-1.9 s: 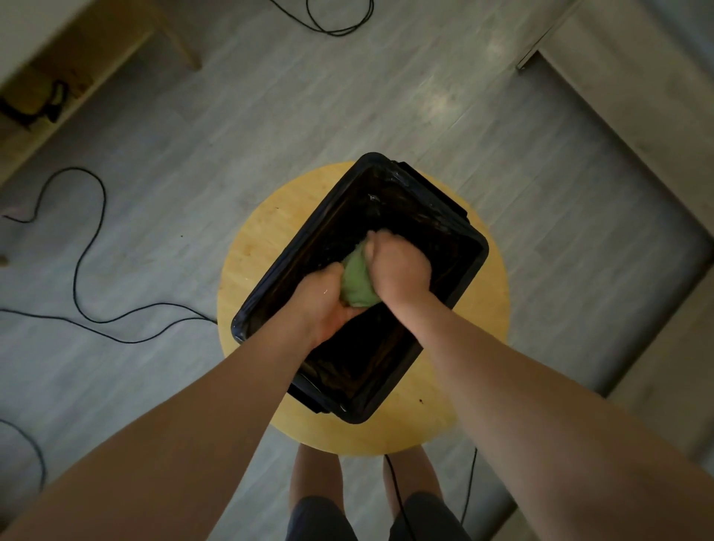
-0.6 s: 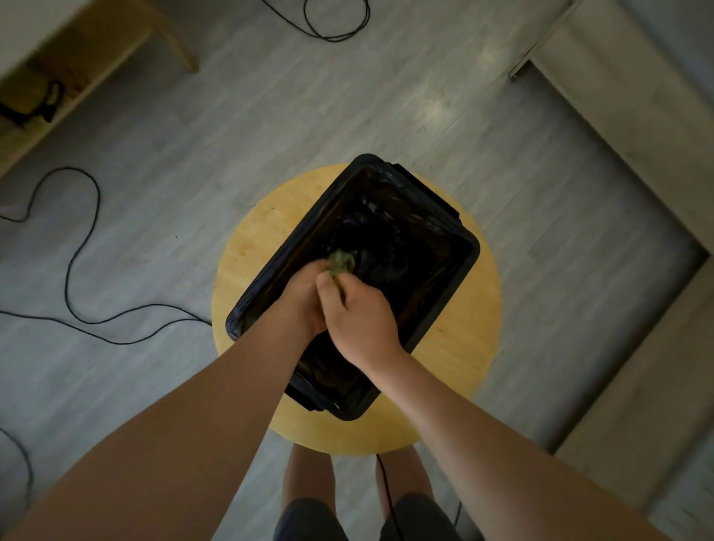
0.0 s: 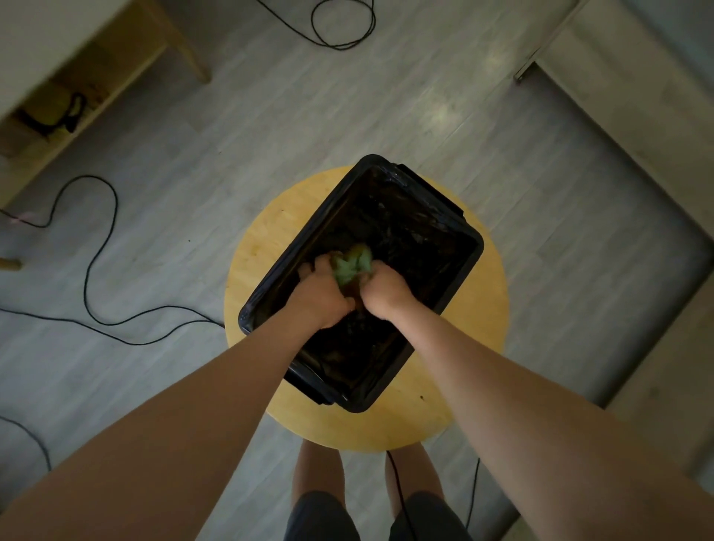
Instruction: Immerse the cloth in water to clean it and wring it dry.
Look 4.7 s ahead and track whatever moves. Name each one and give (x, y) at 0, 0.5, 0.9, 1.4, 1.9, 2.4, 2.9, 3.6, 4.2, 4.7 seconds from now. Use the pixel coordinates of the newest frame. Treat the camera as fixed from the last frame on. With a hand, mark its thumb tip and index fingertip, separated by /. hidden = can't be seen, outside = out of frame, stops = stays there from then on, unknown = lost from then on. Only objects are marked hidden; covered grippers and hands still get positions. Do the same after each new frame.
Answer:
light green cloth: (351, 265) (374, 267) (383, 277) (393, 270) (377, 278) (379, 260) (371, 277) (380, 270) (367, 279) (358, 283)
left hand: (355, 300)/(330, 251) (374, 280)/(381, 261) (374, 313)/(383, 233) (378, 291)/(374, 263) (351, 306)/(349, 296) (361, 276)/(376, 234) (350, 267)/(347, 261) (363, 281)/(382, 238) (340, 268)/(337, 271) (335, 309)/(328, 293)
right hand: (364, 271)/(361, 275) (383, 231)/(369, 256) (380, 243)/(388, 246) (377, 298)/(381, 286) (381, 275)/(383, 268) (378, 294)/(381, 289) (368, 311)/(389, 302) (373, 308)/(395, 296) (369, 295)/(382, 303) (363, 278)/(375, 288)

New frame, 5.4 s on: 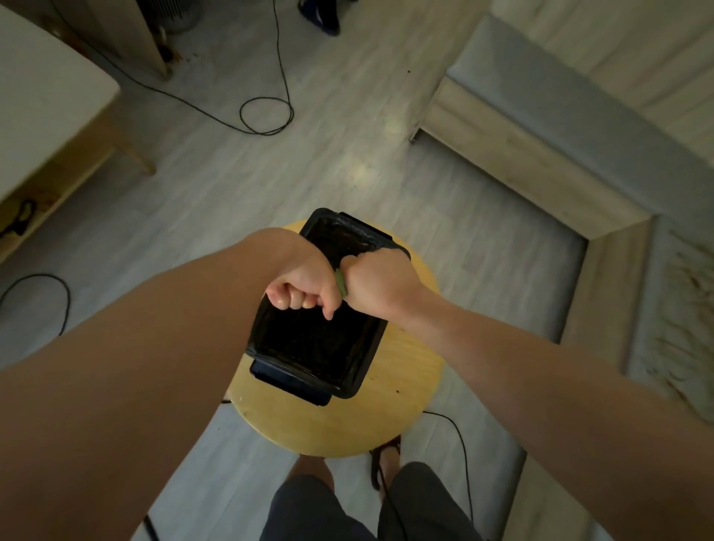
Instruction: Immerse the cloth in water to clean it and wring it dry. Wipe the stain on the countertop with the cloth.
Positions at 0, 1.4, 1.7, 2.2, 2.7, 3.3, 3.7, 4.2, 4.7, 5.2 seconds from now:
light green cloth: (340, 283) outside outside outside outside outside outside outside outside outside
left hand: (323, 313)/(317, 291) outside outside outside outside outside outside outside outside outside
right hand: (342, 276)/(356, 279) outside outside outside outside outside outside outside outside outside

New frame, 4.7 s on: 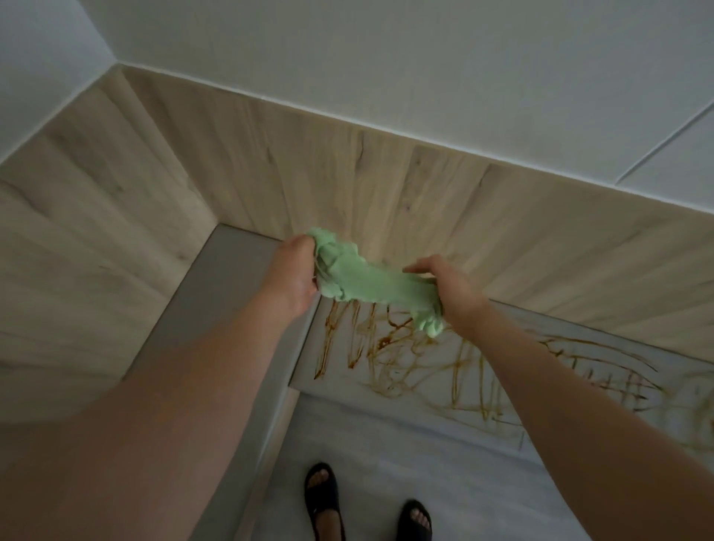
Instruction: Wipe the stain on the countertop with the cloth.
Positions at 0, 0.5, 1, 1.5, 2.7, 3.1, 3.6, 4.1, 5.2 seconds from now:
light green cloth: (371, 282) (385, 292) (441, 311) (379, 323) (329, 327) (324, 359) (358, 312) (342, 289) (352, 359)
left hand: (317, 252)/(334, 254) (380, 232)/(374, 249) (439, 279)/(444, 281) (349, 307)/(359, 295) (302, 342)/(303, 333) (297, 347)/(302, 344) (334, 363)/(326, 318) (335, 362)/(326, 321) (307, 343)/(304, 340)
right hand: (413, 265)/(402, 275) (430, 272)/(431, 286) (473, 295)/(462, 274) (433, 290)/(422, 293) (316, 327)/(327, 301) (308, 373)/(317, 335) (344, 311)/(355, 287) (325, 289)/(339, 268) (328, 367)/(348, 332)

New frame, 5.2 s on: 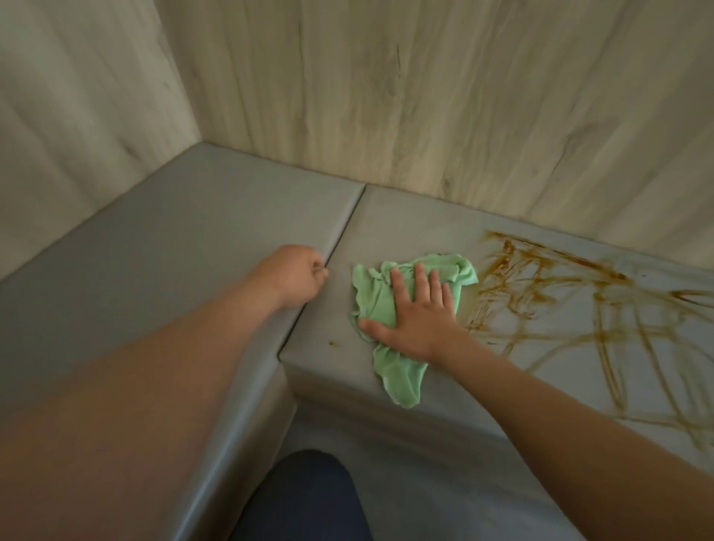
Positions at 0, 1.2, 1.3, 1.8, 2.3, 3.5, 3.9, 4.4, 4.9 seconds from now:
light green cloth: (405, 310) (529, 256) (517, 250) (545, 271) (587, 361) (601, 266) (702, 315) (633, 366) outside
left hand: (323, 273)/(317, 273) (432, 318)/(422, 257) (431, 319)/(421, 258) (432, 318)/(420, 261) (482, 302)/(449, 283) (545, 304)/(534, 277) stops
right hand: (362, 320)/(397, 267) (500, 235)/(543, 231) (491, 227)/(537, 227) (512, 261)/(546, 242) (563, 353)/(580, 319) (576, 248)/(611, 240) (674, 295)/(708, 291) (601, 359)/(633, 333) outside

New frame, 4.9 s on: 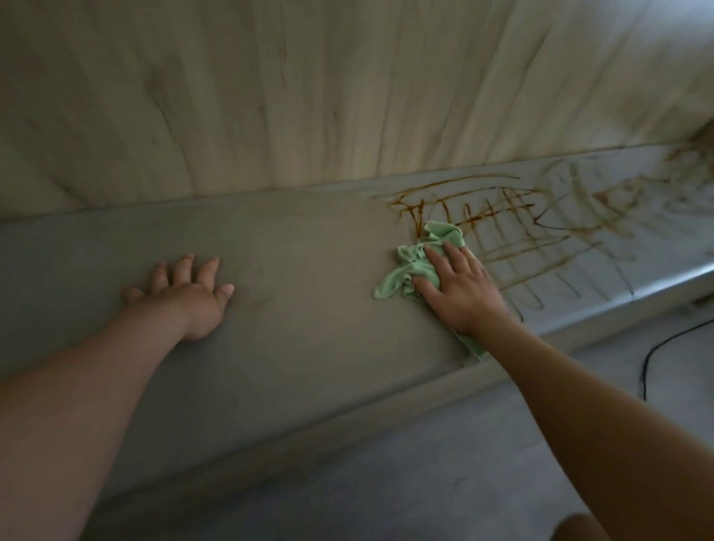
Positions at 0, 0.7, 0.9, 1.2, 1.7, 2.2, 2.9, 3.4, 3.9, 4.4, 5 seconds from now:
light green cloth: (435, 273) (433, 304) (415, 309) (464, 283) (430, 223) (372, 213) (400, 230) (495, 275) (546, 248) (491, 202) (463, 184)
left hand: (227, 281)/(209, 256) (372, 256)/(353, 247) (373, 257)/(354, 247) (375, 256)/(351, 246) (378, 254)/(353, 250) (376, 255)/(350, 250) (378, 255)/(353, 249) (424, 251)/(413, 241) (466, 231)/(447, 221) (465, 235)/(442, 220) (462, 237)/(441, 220)
right hand: (417, 275)/(431, 244) (439, 308)/(417, 282) (408, 338)/(401, 303) (464, 282)/(450, 253) (411, 224)/(417, 199) (359, 224)/(358, 193) (392, 246)/(386, 210) (491, 292)/(482, 250) (530, 246)/(540, 220) (473, 201)/(485, 183) (452, 184)/(461, 168)

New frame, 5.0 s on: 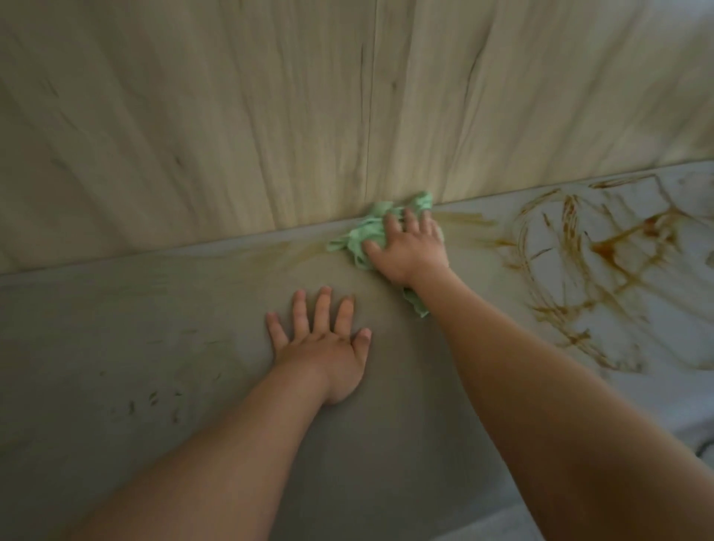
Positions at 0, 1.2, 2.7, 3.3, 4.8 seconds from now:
light green cloth: (392, 238) (616, 339) (661, 314) (573, 254) (630, 285)
left hand: (365, 325)/(346, 293) (447, 378)/(437, 348) (548, 278)/(520, 260) (535, 281)/(506, 253) (521, 270)/(508, 255)
right hand: (369, 240)/(393, 213) (603, 340)/(615, 301) (665, 315)/(678, 284) (570, 264)/(561, 229) (652, 307)/(611, 280)

